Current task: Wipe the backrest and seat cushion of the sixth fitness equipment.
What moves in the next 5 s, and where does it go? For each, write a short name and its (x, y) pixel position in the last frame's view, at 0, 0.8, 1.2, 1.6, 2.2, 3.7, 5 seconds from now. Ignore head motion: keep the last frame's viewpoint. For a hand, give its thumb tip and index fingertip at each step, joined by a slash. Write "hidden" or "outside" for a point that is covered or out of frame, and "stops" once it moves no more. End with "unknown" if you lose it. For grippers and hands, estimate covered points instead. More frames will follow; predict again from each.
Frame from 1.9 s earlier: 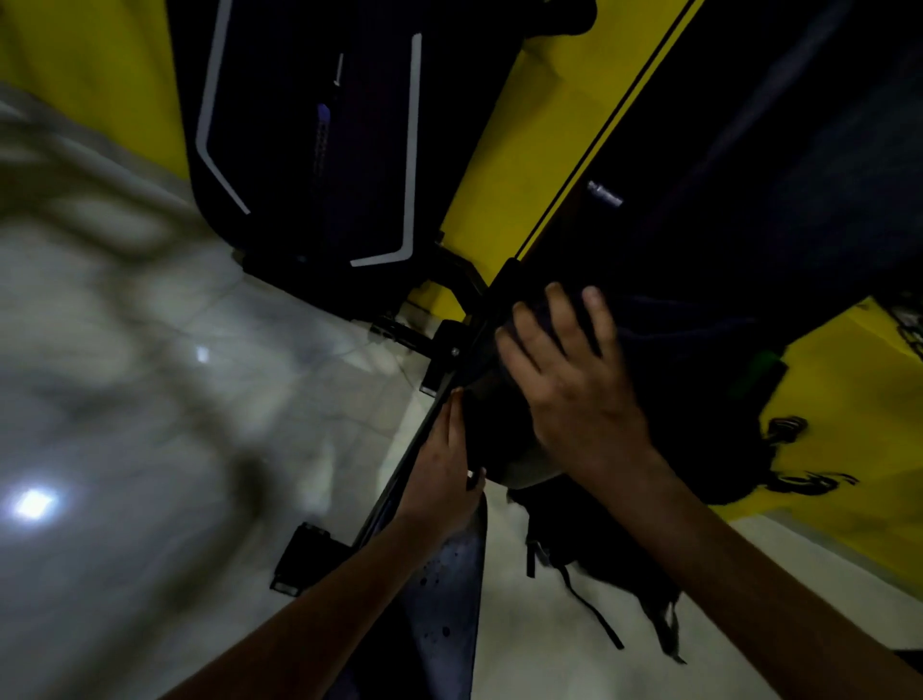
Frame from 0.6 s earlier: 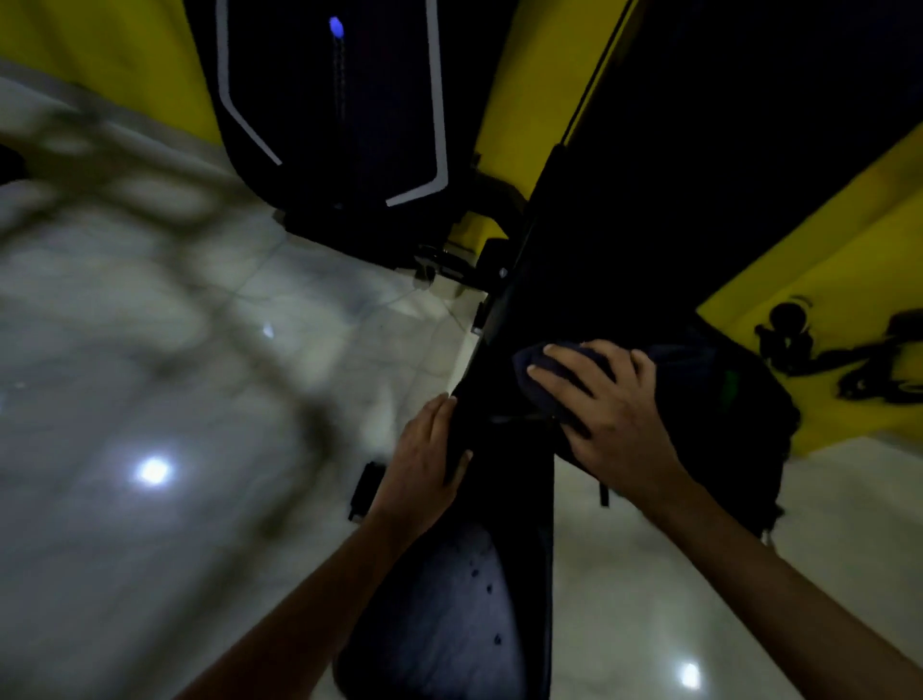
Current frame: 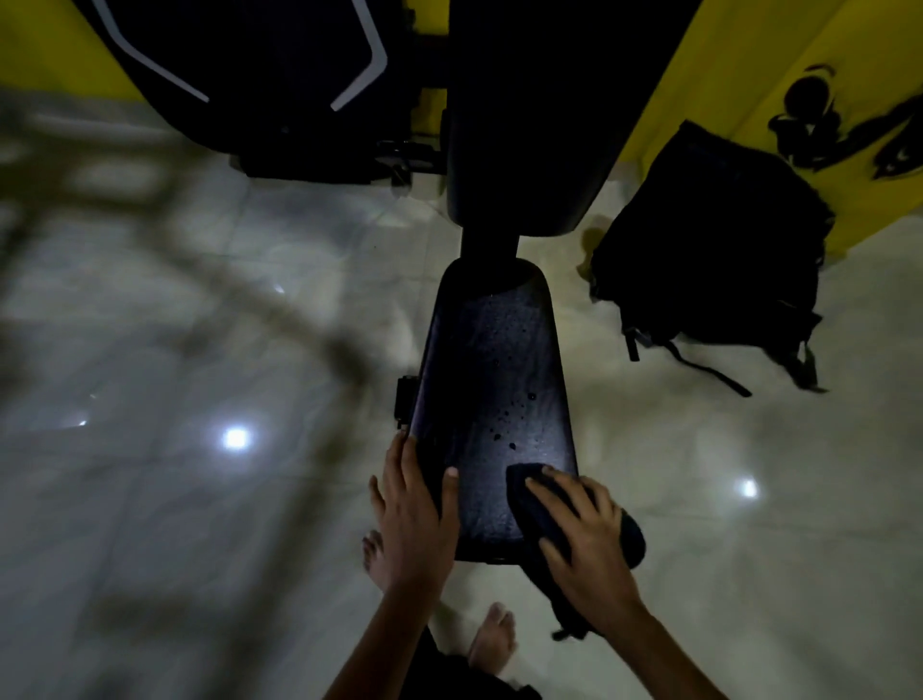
dark blue cleaning cloth with green trim: (570, 537) (554, 401) (561, 430) (555, 352) (542, 327) (516, 306) (546, 403)
right hand: (544, 524)/(529, 468) (521, 366)/(515, 342) (515, 421)/(516, 383) (505, 323)/(516, 301) (490, 325)/(486, 292) (453, 313)/(444, 285) (490, 382)/(488, 349)

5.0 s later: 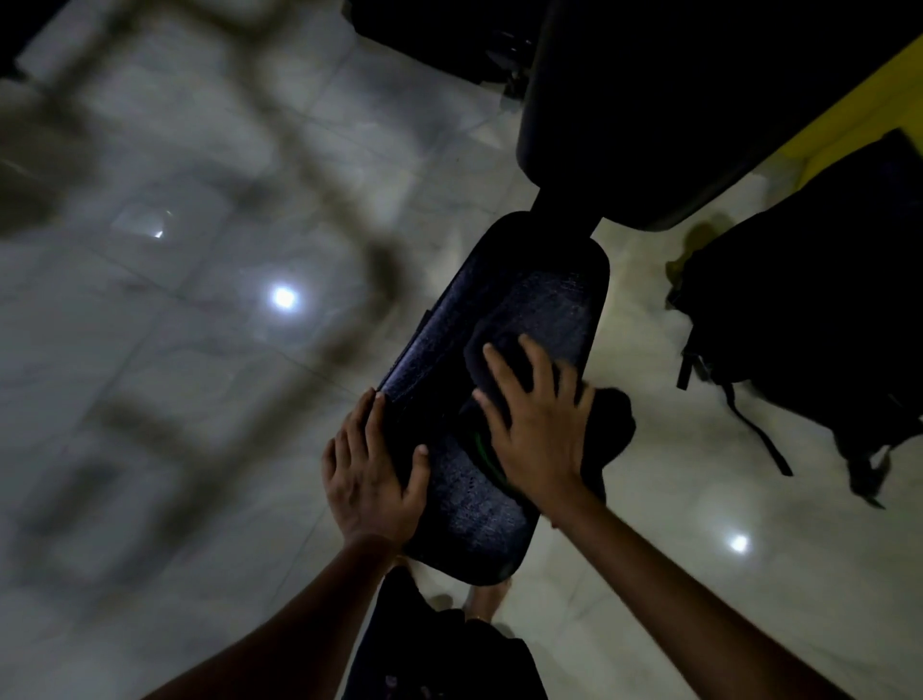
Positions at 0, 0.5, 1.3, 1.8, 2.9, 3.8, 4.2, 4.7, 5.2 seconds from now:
dark blue cleaning cloth with green trim: (545, 416) (526, 504) (566, 320) (533, 441) (507, 534) (450, 574) (408, 561) (498, 558) (513, 504)
left hand: (417, 441)/(378, 393) (416, 442)/(378, 393) (419, 440)/(381, 392) (416, 440)/(389, 396) (482, 329)/(487, 292) (507, 332)/(529, 286) (478, 365)/(489, 320) (458, 377)/(480, 331) (462, 378)/(477, 334)
right hand: (493, 367)/(508, 329) (467, 493)/(476, 443) (496, 289)/(500, 250) (487, 409)/(486, 363) (475, 458)/(512, 430) (456, 518)/(498, 506) (443, 525)/(489, 517) (515, 504)/(558, 498) (498, 414)/(535, 390)

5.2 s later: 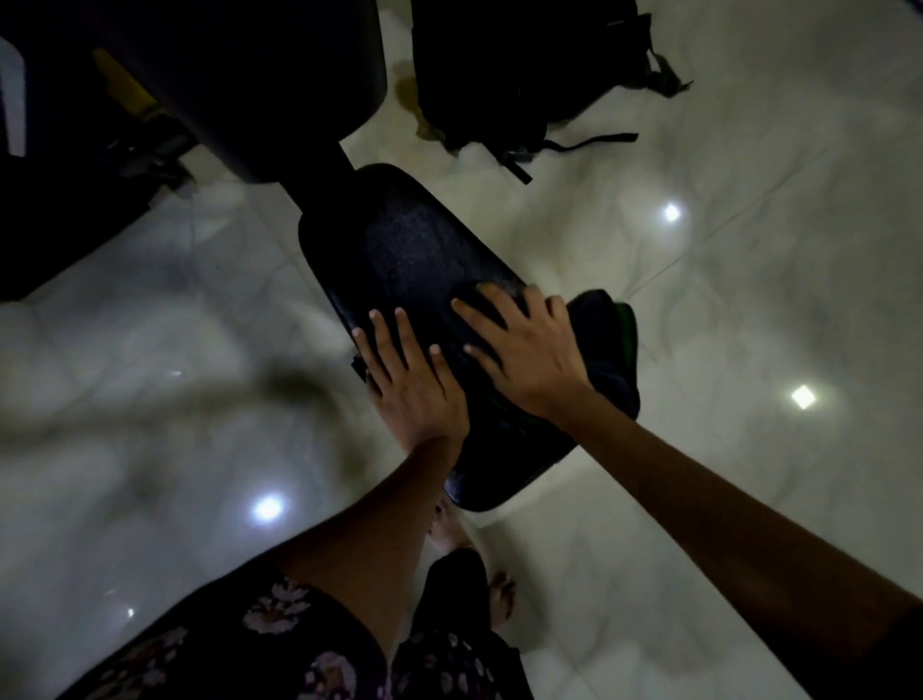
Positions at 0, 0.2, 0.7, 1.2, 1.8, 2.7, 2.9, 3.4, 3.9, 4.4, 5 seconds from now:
dark blue cleaning cloth with green trim: (555, 354) (540, 304) (553, 333) (619, 373) (526, 295) (474, 266) (565, 345) (455, 241) (556, 322) (565, 446) (526, 464)
left hand: (428, 346)/(395, 316) (434, 346)/(399, 317) (440, 343)/(393, 315) (450, 295)/(379, 306) (470, 290)/(394, 287) (466, 291)/(393, 289) (467, 293)/(394, 290) (465, 292)/(393, 289) (468, 286)/(393, 284) (471, 287)/(400, 276) (453, 346)/(408, 305)
right hand: (474, 329)/(469, 289) (482, 275)/(485, 235) (503, 277)/(498, 249) (559, 326)/(547, 298) (480, 256)/(465, 241) (435, 228)/(420, 217) (512, 309)/(497, 301) (420, 203)/(407, 198) (524, 290)/(507, 271) (582, 415)/(605, 394) (556, 437)/(590, 420)

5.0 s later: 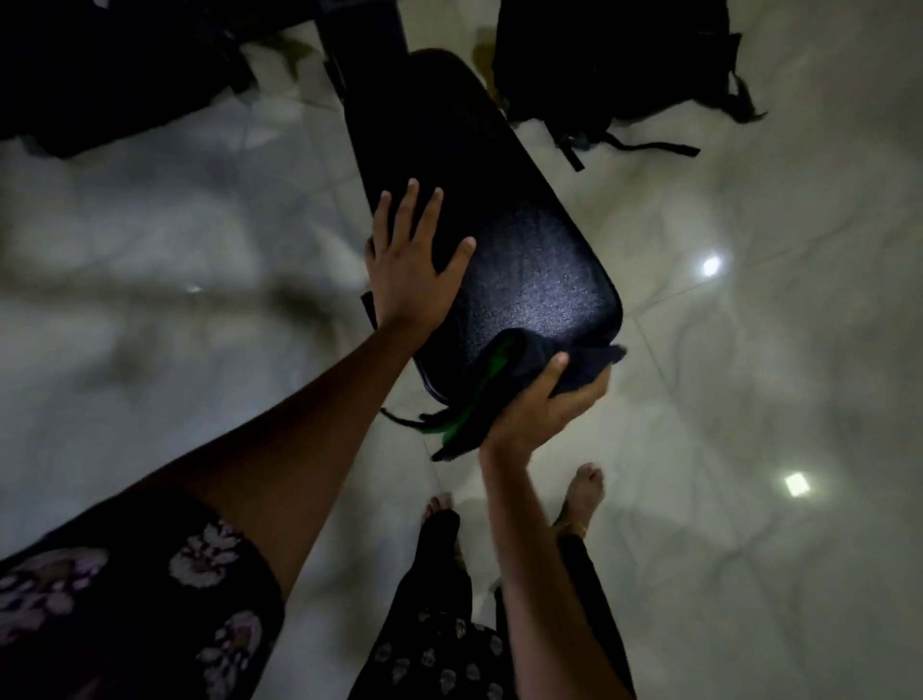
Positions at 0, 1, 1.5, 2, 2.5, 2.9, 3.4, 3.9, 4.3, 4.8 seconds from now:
dark blue cleaning cloth with green trim: (512, 382) (562, 263) (539, 256) (469, 277) (415, 260) (402, 228) (406, 205) (385, 183) (382, 157) (408, 112)
left hand: (468, 241)/(433, 193) (424, 268)/(394, 242) (483, 366)/(420, 397) (515, 354)/(446, 404) (519, 356)/(448, 407) (437, 370)/(401, 376) (416, 307)/(407, 323) (410, 304)/(400, 320) stops
right hand: (550, 355)/(588, 356) (487, 259)/(475, 219) (481, 302)/(446, 275) (430, 342)/(394, 330) (375, 358)/(371, 337) (360, 312)/(370, 289) (363, 273)/(373, 256) (356, 261)/(369, 244) (356, 255)/(369, 237) (345, 131)/(338, 105)

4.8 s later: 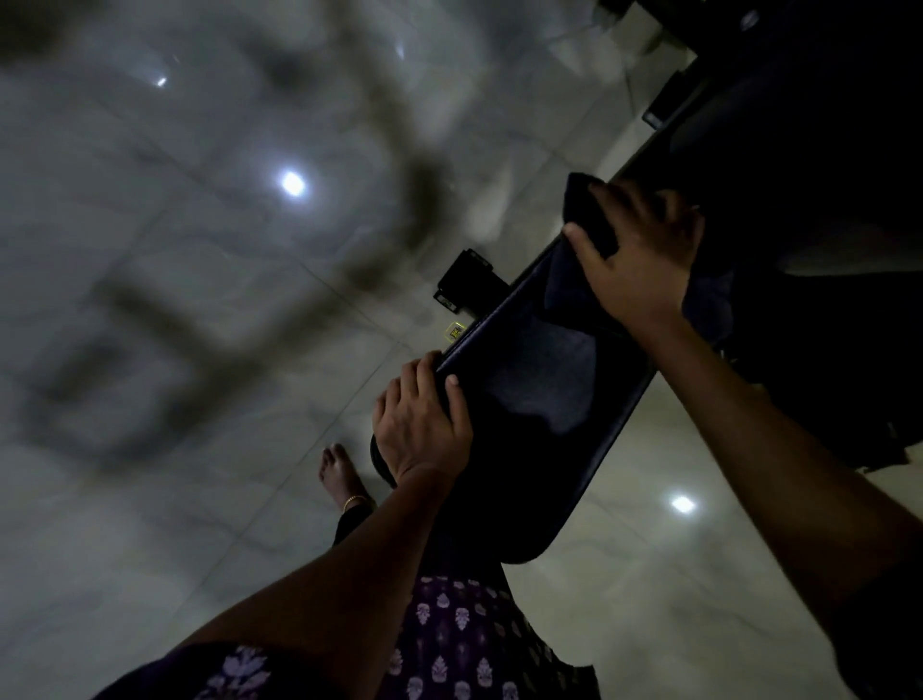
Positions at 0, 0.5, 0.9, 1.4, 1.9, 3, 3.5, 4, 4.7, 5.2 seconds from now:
dark blue cleaning cloth with green trim: (632, 267) (613, 385) (648, 289) (662, 332) (582, 437) outside hidden hidden hidden hidden
left hand: (448, 376)/(434, 358) (447, 374)/(434, 361) (449, 368)/(437, 354) (454, 373)/(442, 356) (450, 364)/(435, 345) outside unknown
right hand: (579, 222)/(607, 191) (542, 336)/(597, 295) (592, 233)/(623, 196) (615, 274)/(651, 236) (537, 383)/(574, 352) outside unknown

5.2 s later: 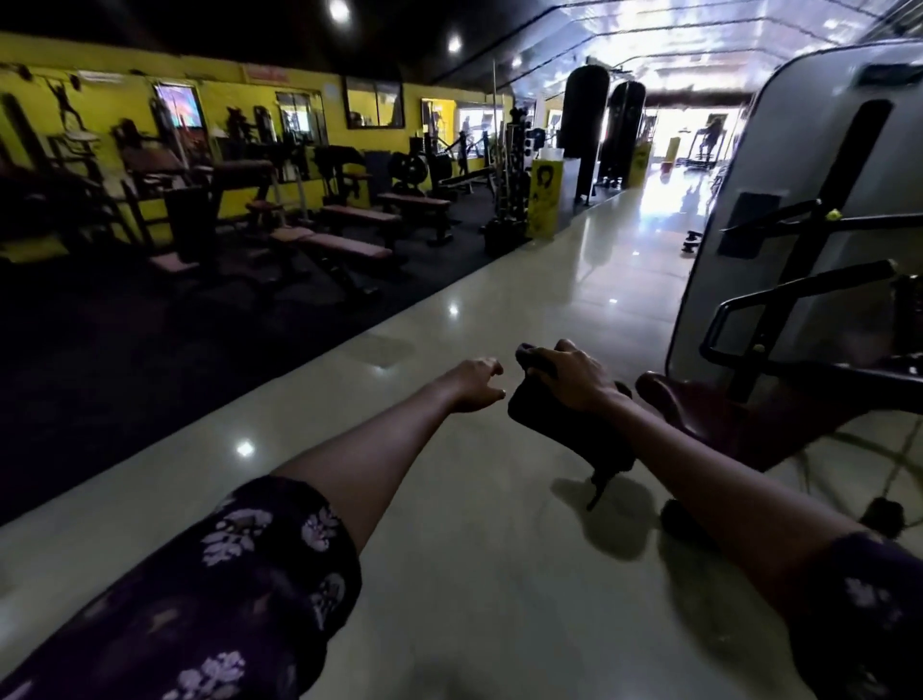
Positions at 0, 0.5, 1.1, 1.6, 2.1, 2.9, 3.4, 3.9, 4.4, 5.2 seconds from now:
dark blue cleaning cloth with green trim: (571, 407) (530, 294) (539, 250) (540, 227) (555, 210) (573, 192) (581, 186) (588, 180) (588, 171) (588, 166)
left hand: (501, 386)/(497, 363) (481, 288)/(477, 276) (502, 245)/(499, 239) (513, 220)/(511, 216) (532, 208)/(531, 205) (551, 194)/(549, 192) (564, 189)/(562, 188) (571, 182)/(569, 181) (575, 170)/(573, 169) (574, 168)/(572, 167)
right hand: (528, 365)/(523, 344) (503, 266)/(500, 255) (523, 232)/(521, 226) (524, 208)/(524, 208) (542, 200)/(542, 203) (562, 186)/(563, 187) unknown

